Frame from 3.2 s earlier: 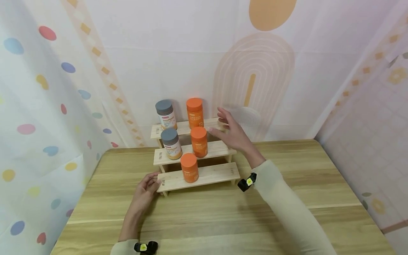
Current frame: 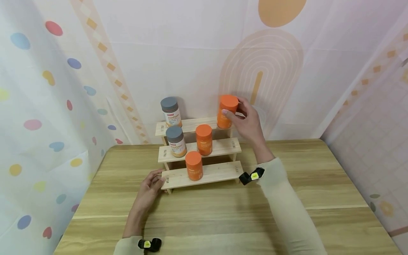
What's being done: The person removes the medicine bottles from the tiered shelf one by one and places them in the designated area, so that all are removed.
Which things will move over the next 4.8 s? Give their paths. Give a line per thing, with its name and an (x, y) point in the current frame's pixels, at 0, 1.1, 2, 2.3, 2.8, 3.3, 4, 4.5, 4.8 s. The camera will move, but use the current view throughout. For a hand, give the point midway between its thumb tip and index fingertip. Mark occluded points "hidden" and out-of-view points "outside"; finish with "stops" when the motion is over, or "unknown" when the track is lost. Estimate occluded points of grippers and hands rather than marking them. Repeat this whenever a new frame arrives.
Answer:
orange medicine bottle: (226, 111) (248, 119) (258, 134) (259, 137) (260, 145) stops
right hand: (217, 105) (238, 113) (248, 127) (249, 131) (252, 138) (252, 141) (253, 137) (249, 133) (244, 131)

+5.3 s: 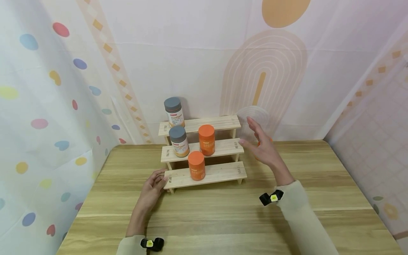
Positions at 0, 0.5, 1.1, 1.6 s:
right hand: (234, 128) (220, 126) (206, 118) (193, 113)

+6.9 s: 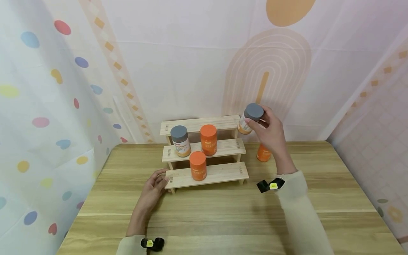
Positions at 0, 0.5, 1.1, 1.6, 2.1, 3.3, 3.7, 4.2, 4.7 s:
white medicine bottle with gray cap: (250, 118) (263, 122) (283, 124) (289, 131) (287, 140) (281, 148) stops
right hand: (239, 114) (254, 116) (275, 118) (280, 125) (277, 134) (274, 141) (274, 138) (272, 135) (265, 134)

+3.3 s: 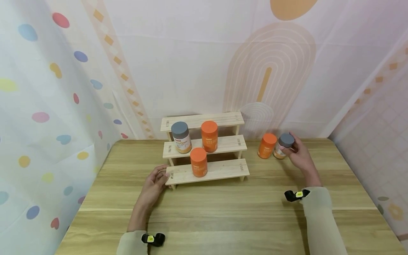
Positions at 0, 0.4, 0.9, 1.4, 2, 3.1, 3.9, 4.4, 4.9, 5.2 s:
orange medicine bottle: (210, 136) (210, 136) (210, 136) (210, 136) (210, 136) (210, 136) (209, 136) (208, 137) (213, 138) (219, 140)
right hand: (275, 138) (275, 135) (273, 132) (266, 132) (252, 134) (221, 134) (199, 129) (198, 130) (202, 132) (208, 133)

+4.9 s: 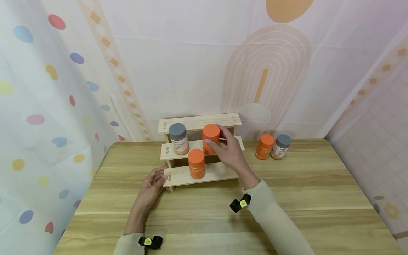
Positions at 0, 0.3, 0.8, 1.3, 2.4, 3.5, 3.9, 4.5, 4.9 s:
orange medicine bottle: (211, 140) (217, 141) (231, 142) (248, 145) (263, 156) (270, 163) stops
right hand: (200, 133) (206, 135) (220, 136) (237, 139) (254, 150) (261, 156) (261, 154) (262, 150) (257, 147)

